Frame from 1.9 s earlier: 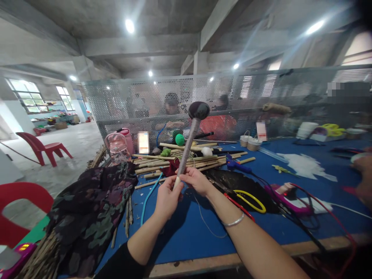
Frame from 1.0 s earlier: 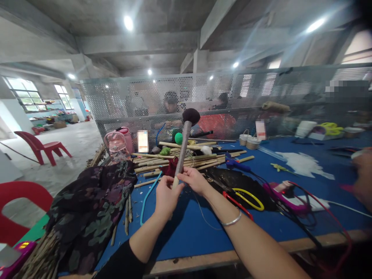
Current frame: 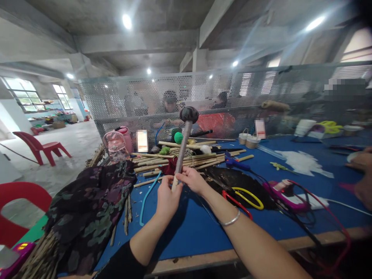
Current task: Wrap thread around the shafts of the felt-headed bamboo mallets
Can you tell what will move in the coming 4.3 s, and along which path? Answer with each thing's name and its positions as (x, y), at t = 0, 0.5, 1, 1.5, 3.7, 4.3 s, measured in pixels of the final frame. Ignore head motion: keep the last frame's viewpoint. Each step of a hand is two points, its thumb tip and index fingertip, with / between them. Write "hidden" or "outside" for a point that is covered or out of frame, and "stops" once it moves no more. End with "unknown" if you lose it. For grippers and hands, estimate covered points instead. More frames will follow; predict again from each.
felt-headed bamboo mallet with grey thread wrapping: (183, 148) (188, 148) (186, 150) (185, 150) (137, 144) (141, 150)
left hand: (182, 181)/(179, 181) (184, 182)/(180, 182) (184, 182)/(178, 179) (183, 181)/(180, 180) (146, 163)/(147, 166) (151, 167)/(150, 169)
right hand: (176, 175)/(177, 174) (177, 176)/(179, 173) (176, 176)/(178, 174) (176, 176)/(178, 174) (262, 101)/(252, 106) (167, 148)/(170, 143)

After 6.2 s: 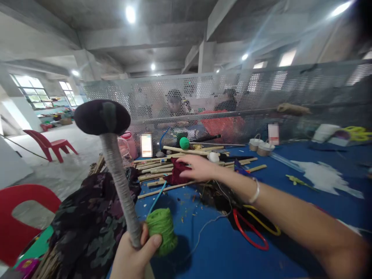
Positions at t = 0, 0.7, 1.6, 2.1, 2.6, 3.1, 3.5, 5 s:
felt-headed bamboo mallet with grey thread wrapping: (124, 194) (150, 198) (155, 198) (149, 195) (143, 195) (132, 198) (136, 206) hidden
light green yarn spool: (161, 231) (184, 214) (189, 235) (180, 232) (169, 229) (162, 221) (168, 245) hidden
dark red cloth piece: (178, 172) (178, 172) (178, 172) (178, 172) (178, 172) (178, 172) (178, 172) (178, 157)
left hand: (159, 231)/(142, 245) (173, 224)/(162, 235) (182, 246)/(159, 253) (177, 243)/(154, 250) (175, 243)/(151, 251) (169, 239)/(147, 250) (163, 256)/(145, 257) unknown
right hand: (187, 152)/(187, 143) (194, 230)/(180, 210) (170, 215)/(173, 222) (171, 212)/(173, 223) (169, 234)/(168, 239) (165, 244)/(170, 243) (186, 176)/(180, 172) (171, 136)/(169, 142)

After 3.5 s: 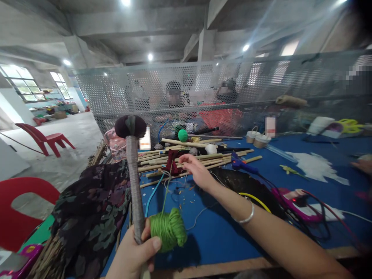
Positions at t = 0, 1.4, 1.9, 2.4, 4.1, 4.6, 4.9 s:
felt-headed bamboo mallet with grey thread wrapping: (136, 194) hidden hidden (94, 193) hidden hidden (115, 191)
light green yarn spool: (167, 230) hidden hidden (146, 209) hidden hidden (161, 238)
dark red cloth piece: (173, 163) (176, 148) (166, 147) (167, 151) stops
right hand: (185, 166)/(178, 162) (169, 127)/(168, 134) (162, 125)/(163, 132) unknown

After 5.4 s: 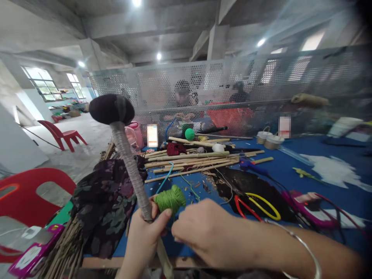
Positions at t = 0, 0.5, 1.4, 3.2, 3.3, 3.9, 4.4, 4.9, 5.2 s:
felt-headed bamboo mallet with grey thread wrapping: (136, 180) (143, 178) (134, 178) hidden (148, 172) (165, 183) (180, 165) (177, 170) (173, 170)
light green yarn spool: (170, 200) (175, 205) (178, 210) (166, 138) stops
left hand: (173, 212)/(152, 220) (174, 219)/(156, 228) (176, 218)/(156, 227) unknown
right hand: (175, 237)/(177, 229) (185, 245)/(186, 247) (174, 196)/(170, 205) (166, 140)/(167, 133) (161, 142)/(162, 142) (188, 208)/(190, 215) (185, 179)/(187, 183) (181, 179)/(175, 178) (179, 182)/(181, 184)

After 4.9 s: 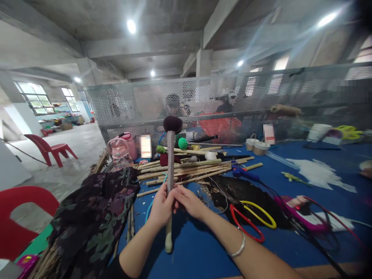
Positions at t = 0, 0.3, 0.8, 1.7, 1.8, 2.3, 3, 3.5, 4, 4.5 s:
felt-headed bamboo mallet with grey thread wrapping: (170, 180) (166, 181) (172, 186) (184, 173) (189, 165) (179, 175) (187, 173) (191, 170) (186, 172) (184, 173)
left hand: (178, 187)/(178, 186) (165, 181)/(173, 184) (169, 185)/(178, 181) (188, 197)/(186, 197) (184, 195)/(183, 193) (185, 194)/(183, 201) (184, 193)/(183, 198) (187, 199)/(183, 206) (190, 210)/(184, 211) (188, 207)/(183, 210)
right hand: (173, 190)/(168, 189) (172, 193)/(174, 196) (174, 201)/(168, 199) (183, 191)/(179, 188) (181, 188)/(180, 184) (181, 192)/(178, 191) (181, 190)/(178, 189) (179, 196)/(177, 192) (176, 198)/(176, 194) (175, 198)/(176, 193)

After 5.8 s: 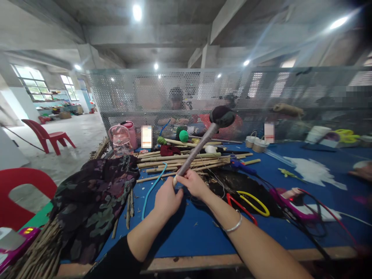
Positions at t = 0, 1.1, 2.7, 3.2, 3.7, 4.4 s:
felt-headed bamboo mallet with grey thread wrapping: (192, 157) (182, 156) (179, 157) (184, 149) (178, 147) (180, 154)
left hand: (181, 189)/(177, 188) (186, 187)/(182, 186) (189, 184)/(190, 183) unknown
right hand: (175, 177)/(177, 176) (176, 180)/(175, 177) (182, 176)/(178, 175) (183, 173)/(185, 177) (191, 161)/(186, 154) (178, 172)/(183, 175)

